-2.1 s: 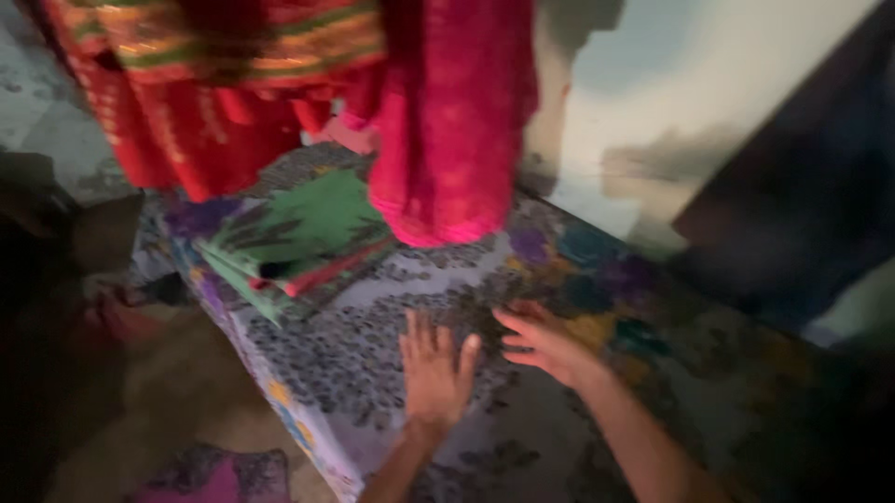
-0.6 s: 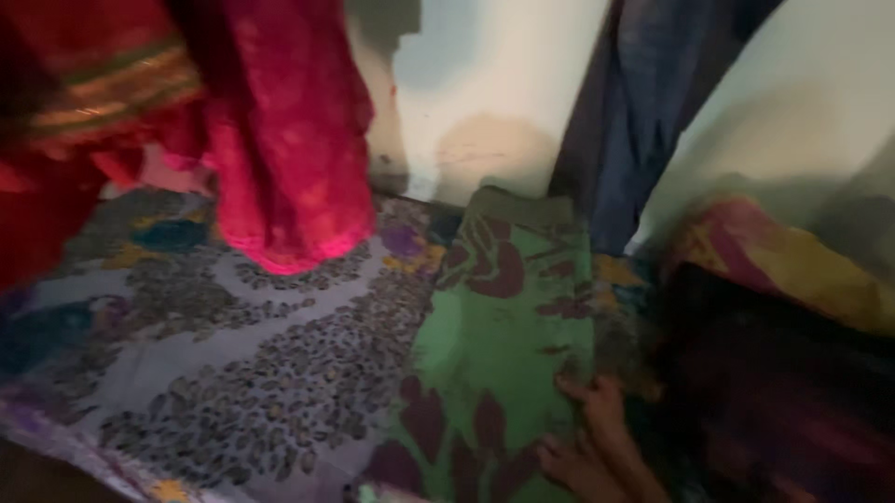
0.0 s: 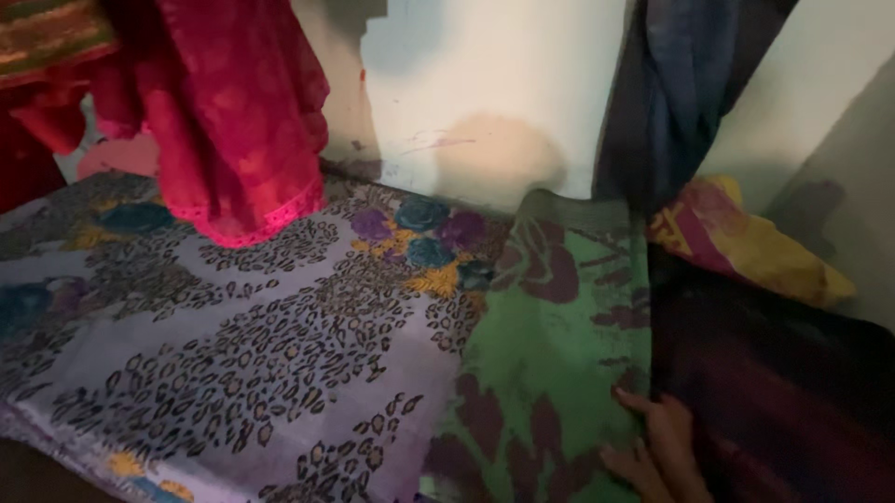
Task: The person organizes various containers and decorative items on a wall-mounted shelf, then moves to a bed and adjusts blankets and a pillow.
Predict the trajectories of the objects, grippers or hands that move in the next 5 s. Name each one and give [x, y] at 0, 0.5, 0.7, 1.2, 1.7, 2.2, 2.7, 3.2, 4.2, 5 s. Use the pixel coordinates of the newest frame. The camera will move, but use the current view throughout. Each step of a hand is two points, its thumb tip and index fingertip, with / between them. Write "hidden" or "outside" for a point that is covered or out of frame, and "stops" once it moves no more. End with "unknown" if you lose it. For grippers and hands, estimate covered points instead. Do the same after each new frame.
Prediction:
folded green floral blanket: [555, 356] [563, 334] [557, 312] hidden hidden hidden hidden hidden hidden hidden
pink pillow with black stars: [120, 156] [120, 156] [120, 156] [120, 156] [120, 156] [120, 156] [120, 156] [120, 156] [229, 186] outside
left hand: [546, 434]/[527, 403] [563, 436]/[540, 398] [459, 392]/[431, 354] [106, 377]/[77, 360] [32, 374]/[14, 366] [0, 331]/outside [32, 255]/[42, 257] [201, 230]/[209, 234] [237, 214]/[262, 235] [76, 211]/[100, 238]
right hand: [622, 391]/[629, 399] [608, 379]/[639, 372] [485, 337]/[505, 314] [132, 374]/[155, 329] [73, 358]/[95, 305] [19, 293]/[41, 256] [80, 242]/[91, 212] [206, 186]/[223, 174] [309, 188]/[344, 200] [190, 168]/[221, 171]

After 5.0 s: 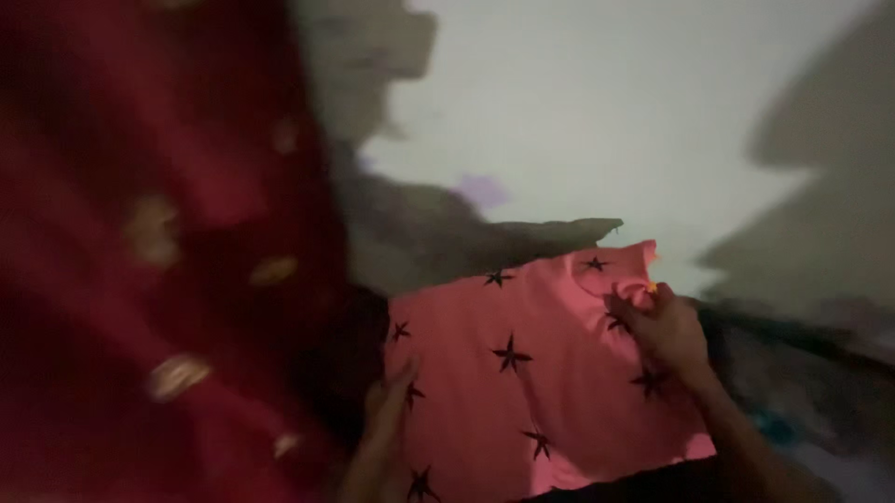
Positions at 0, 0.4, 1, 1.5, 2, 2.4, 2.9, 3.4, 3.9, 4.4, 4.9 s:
pink pillow with black stars: [538, 377] outside outside hidden hidden hidden outside outside outside outside outside
left hand: [421, 352]/[412, 370] outside outside unknown
right hand: [611, 303]/[644, 310] [435, 378]/[462, 343] outside outside outside outside outside outside outside outside unknown

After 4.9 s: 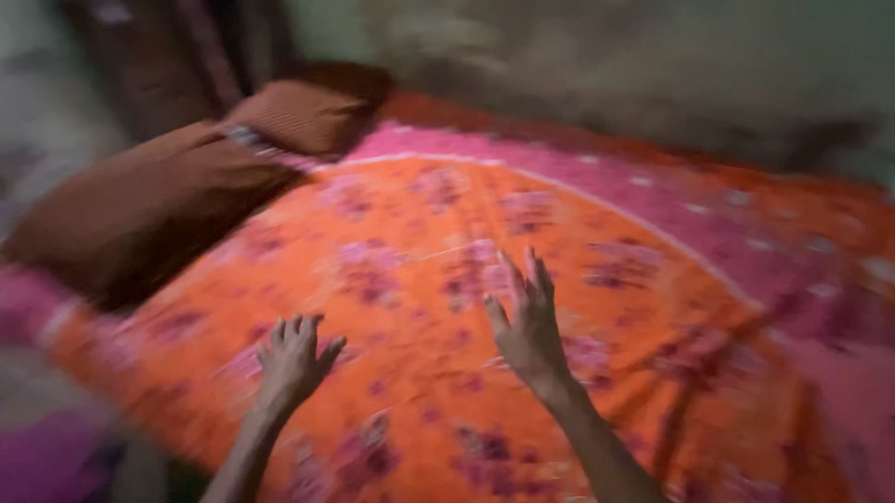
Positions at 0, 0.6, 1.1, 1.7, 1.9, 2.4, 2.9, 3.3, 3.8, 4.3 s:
left hand: [341, 344]/[317, 319] outside outside outside outside outside outside outside outside outside
right hand: [489, 301]/[505, 256] outside outside outside outside outside outside outside outside outside

